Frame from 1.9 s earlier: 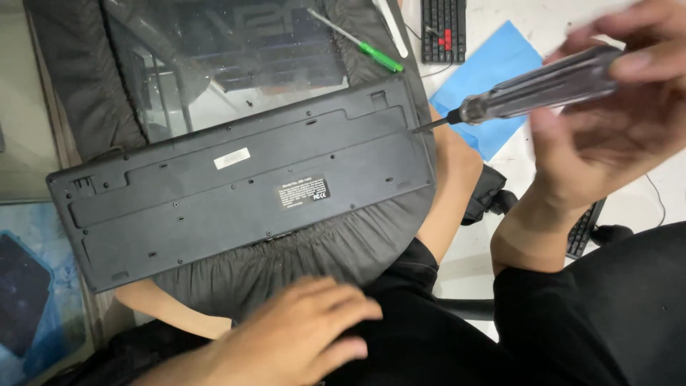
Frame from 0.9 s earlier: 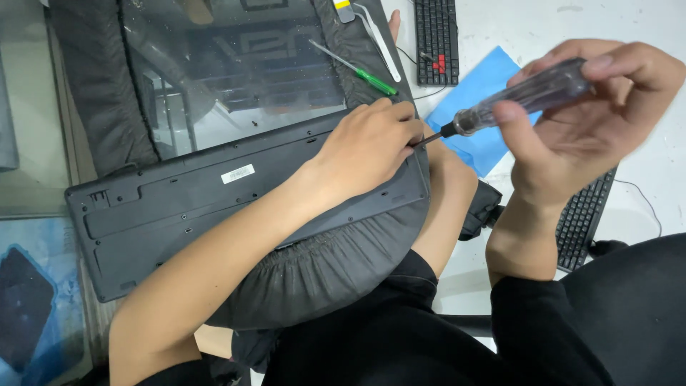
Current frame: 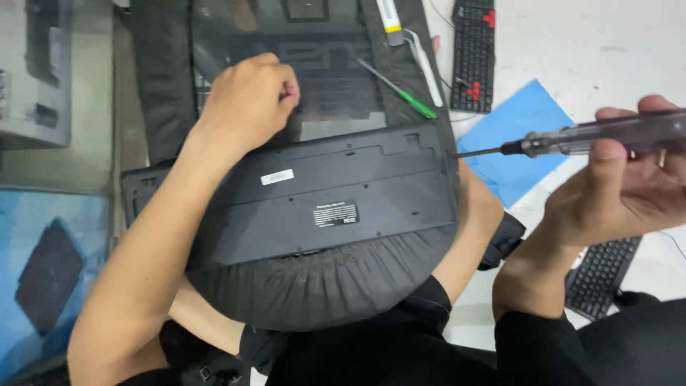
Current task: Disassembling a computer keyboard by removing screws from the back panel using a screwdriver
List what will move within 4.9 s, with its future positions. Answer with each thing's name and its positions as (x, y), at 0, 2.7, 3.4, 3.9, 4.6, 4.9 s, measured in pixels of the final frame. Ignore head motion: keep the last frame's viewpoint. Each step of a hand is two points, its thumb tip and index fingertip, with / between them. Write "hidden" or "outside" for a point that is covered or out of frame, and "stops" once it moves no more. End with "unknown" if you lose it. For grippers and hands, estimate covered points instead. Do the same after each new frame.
clear-handled screwdriver: (577, 139) hidden (575, 225) stops
left hand: (286, 95)/(288, 102) (307, 203)/(306, 168) (310, 287)/(302, 234) (323, 276)/(307, 228) (334, 269)/(325, 230) (334, 269)/(325, 229)

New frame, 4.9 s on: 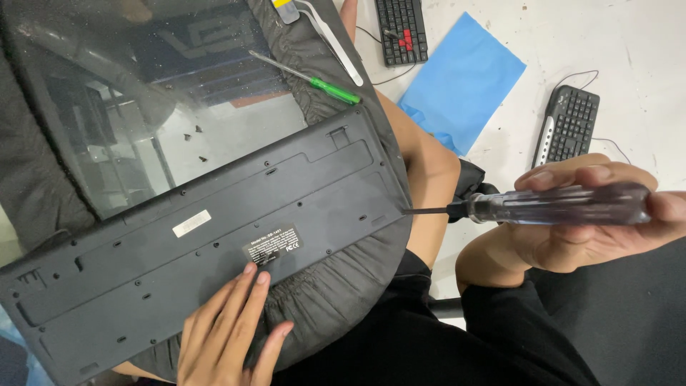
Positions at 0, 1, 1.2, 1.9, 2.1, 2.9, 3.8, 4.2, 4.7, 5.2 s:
clear-handled screwdriver: (527, 207) (506, 247) (509, 238) (514, 237) (509, 229) (517, 226) (504, 237) (501, 239) (508, 228) (515, 228)
small black screw: (404, 211) (405, 213) (405, 213) (406, 216) (409, 222) (417, 216) (417, 226) hidden hidden hidden
left hand: (287, 316)/(265, 275) (288, 287)/(283, 280) (285, 285)/(284, 279) (309, 292)/(295, 276) (345, 282)/(342, 259) (387, 238)/(388, 217) (382, 227)/(384, 223) (392, 217)/(389, 213) (390, 209)/(381, 223) (370, 207)/(382, 236)
right hand: (579, 226)/(653, 207) (492, 269)/(603, 275) (515, 257)/(614, 255) (552, 268)/(624, 260) (540, 261)/(622, 248) (532, 252)/(632, 243) (545, 263)/(615, 247) (537, 257)/(605, 257) (530, 239)/(613, 235) (535, 249)/(625, 235)

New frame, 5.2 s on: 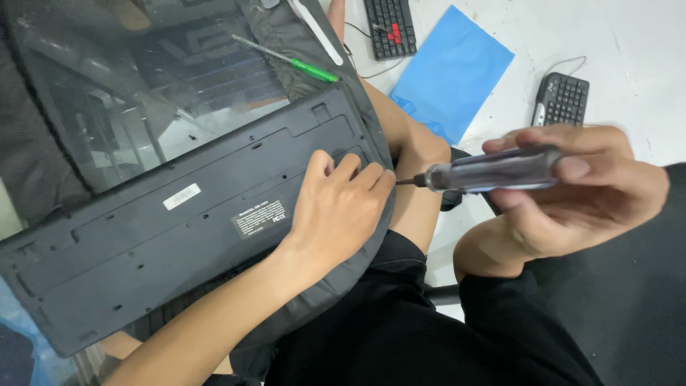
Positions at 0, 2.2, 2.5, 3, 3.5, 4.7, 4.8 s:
clear-handled screwdriver: (477, 174) (466, 218) (413, 206) (400, 213) (297, 258) (333, 248) (326, 251)
small black screw: hidden hidden (302, 224) (297, 223) (234, 255) (261, 257) (257, 259)
left hand: (352, 176)/(364, 203) (267, 267)/(255, 249) (275, 260)/(282, 251) (283, 262)/(278, 247) (272, 259)/(264, 248) (272, 265)/(260, 253) (273, 266)/(259, 252)
right hand: (498, 195)/(570, 165) (550, 205)/(543, 207) (470, 211)/(518, 189) (450, 214)/(495, 206) (308, 279)/(349, 262) (342, 266)/(396, 246) (344, 270)/(377, 257)

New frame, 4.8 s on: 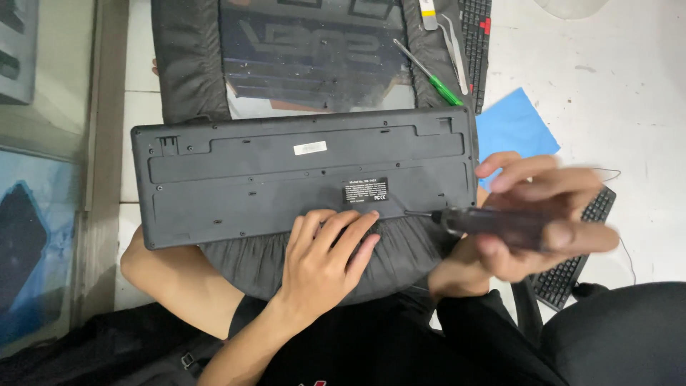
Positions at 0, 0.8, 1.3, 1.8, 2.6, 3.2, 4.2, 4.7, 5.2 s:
clear-handled screwdriver: (480, 222) (481, 208) (487, 226) (488, 213) (503, 205) (488, 208) (502, 208) (507, 204) (611, 100)
left hand: (376, 232)/(372, 215) (376, 232)/(375, 216) (378, 232)/(376, 215) (380, 231)/(377, 216) (386, 235)/(380, 217) (389, 233)/(384, 212) (403, 210)/(403, 207) (409, 208)/(395, 213) (298, 110)/(303, 106)
right hand: (486, 243)/(545, 233) (495, 232)/(559, 196) (493, 278)/(561, 230) (521, 235)/(562, 214) (569, 213)/(582, 223) (532, 230)/(550, 203) (545, 241)/(578, 209) (548, 213)/(599, 200) (671, 109)/outside

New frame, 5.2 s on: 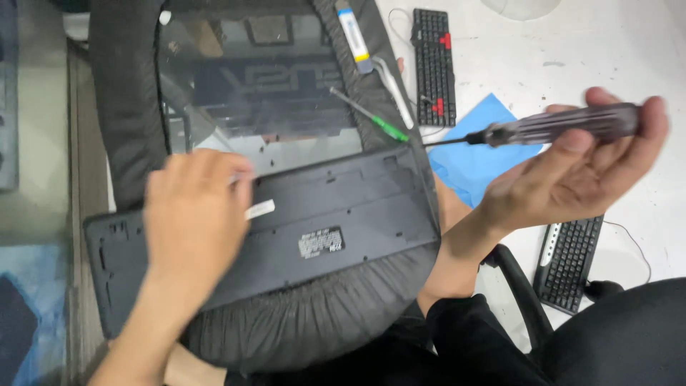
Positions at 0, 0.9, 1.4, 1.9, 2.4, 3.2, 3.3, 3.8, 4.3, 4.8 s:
clear-handled screwdriver: (533, 130) (482, 109) (481, 116) (480, 118) (481, 121) (470, 107) (467, 104) (469, 106) (471, 96) (473, 87)
left hand: (240, 177)/(243, 173) (218, 166)/(218, 162) (232, 161)/(232, 163) (231, 161)/(231, 161) (228, 160)/(229, 163) (249, 149)/(253, 150) (246, 142)/(257, 138) (257, 193)/(254, 161) (308, 268)/(296, 225) (309, 296)/(291, 273)
right hand: (590, 134)/(660, 117) (479, 109)/(536, 93) (499, 99)/(570, 82) (499, 103)/(565, 88) (503, 106)/(569, 98) (485, 85)/(545, 74) (471, 86)/(541, 70) (471, 101)/(535, 67) (459, 83)/(534, 65) (466, 79)/(540, 52)

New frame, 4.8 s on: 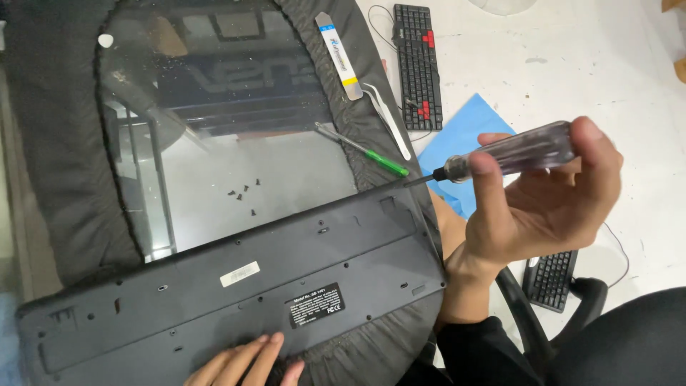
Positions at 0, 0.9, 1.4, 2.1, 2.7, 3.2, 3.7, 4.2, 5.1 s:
clear-handled screwdriver: (490, 160) (496, 164) (497, 157) (498, 155) (497, 153) (505, 170) (510, 164) (514, 152) (509, 152)
small black screw: (405, 186) (409, 179) (412, 183) (411, 188) (409, 190) (410, 187) (418, 186) (432, 178) (423, 175)
left hand: (300, 363)/(277, 336) (294, 365)/(271, 338) (296, 363)/(273, 335) (296, 359)/(275, 335) (296, 363)/(272, 335) (294, 365)/(270, 335) (351, 357)/(329, 301) (411, 264)/(389, 199) (404, 240)/(387, 201)
right hand: (479, 145)/(580, 132) (535, 179)/(587, 146) (554, 160)/(576, 131) (525, 150)/(583, 125) (529, 156)/(591, 138) (508, 152)/(605, 155) (547, 168)/(607, 148) (540, 162)/(597, 135) (532, 157)/(596, 138)

